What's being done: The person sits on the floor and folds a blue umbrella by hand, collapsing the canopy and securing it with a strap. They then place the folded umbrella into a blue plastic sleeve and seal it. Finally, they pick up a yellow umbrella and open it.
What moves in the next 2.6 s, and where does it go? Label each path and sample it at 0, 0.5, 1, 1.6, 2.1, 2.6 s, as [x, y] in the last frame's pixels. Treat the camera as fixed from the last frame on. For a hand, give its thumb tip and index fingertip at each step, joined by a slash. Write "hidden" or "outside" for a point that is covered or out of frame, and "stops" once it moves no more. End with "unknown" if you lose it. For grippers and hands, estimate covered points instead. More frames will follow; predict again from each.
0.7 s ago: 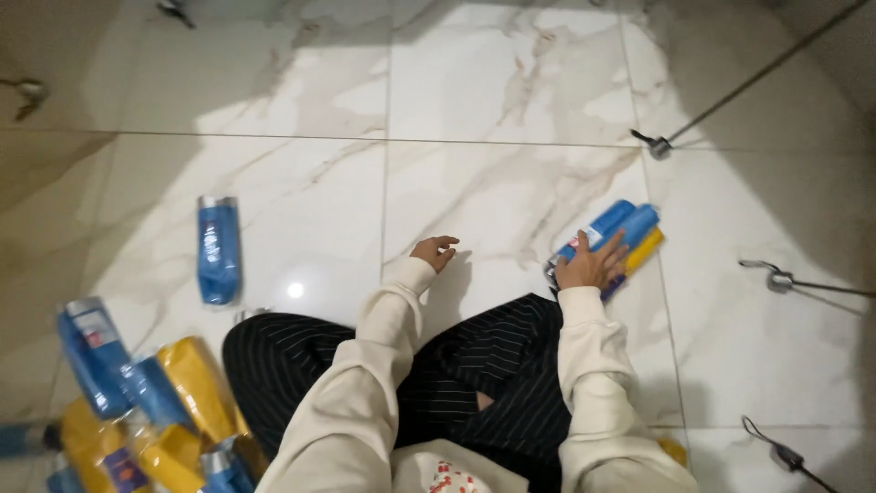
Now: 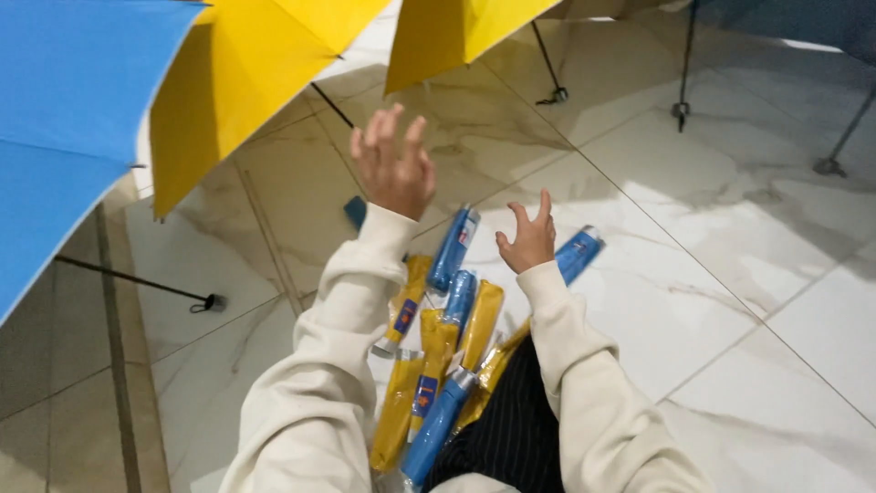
open yellow umbrella: [246, 75] [201, 93] [351, 144] [610, 232] [793, 228] [745, 105]
left hand: [409, 155]/[412, 119] [254, 131]/[262, 93] [465, 237]/[473, 224] [731, 491]/[723, 463] [820, 400]/[820, 393] unknown
right hand: [495, 234]/[505, 205] [398, 205]/[403, 165] [404, 162]/[421, 132] [534, 174]/[545, 165] [679, 181]/[675, 184] [710, 143]/[693, 137]

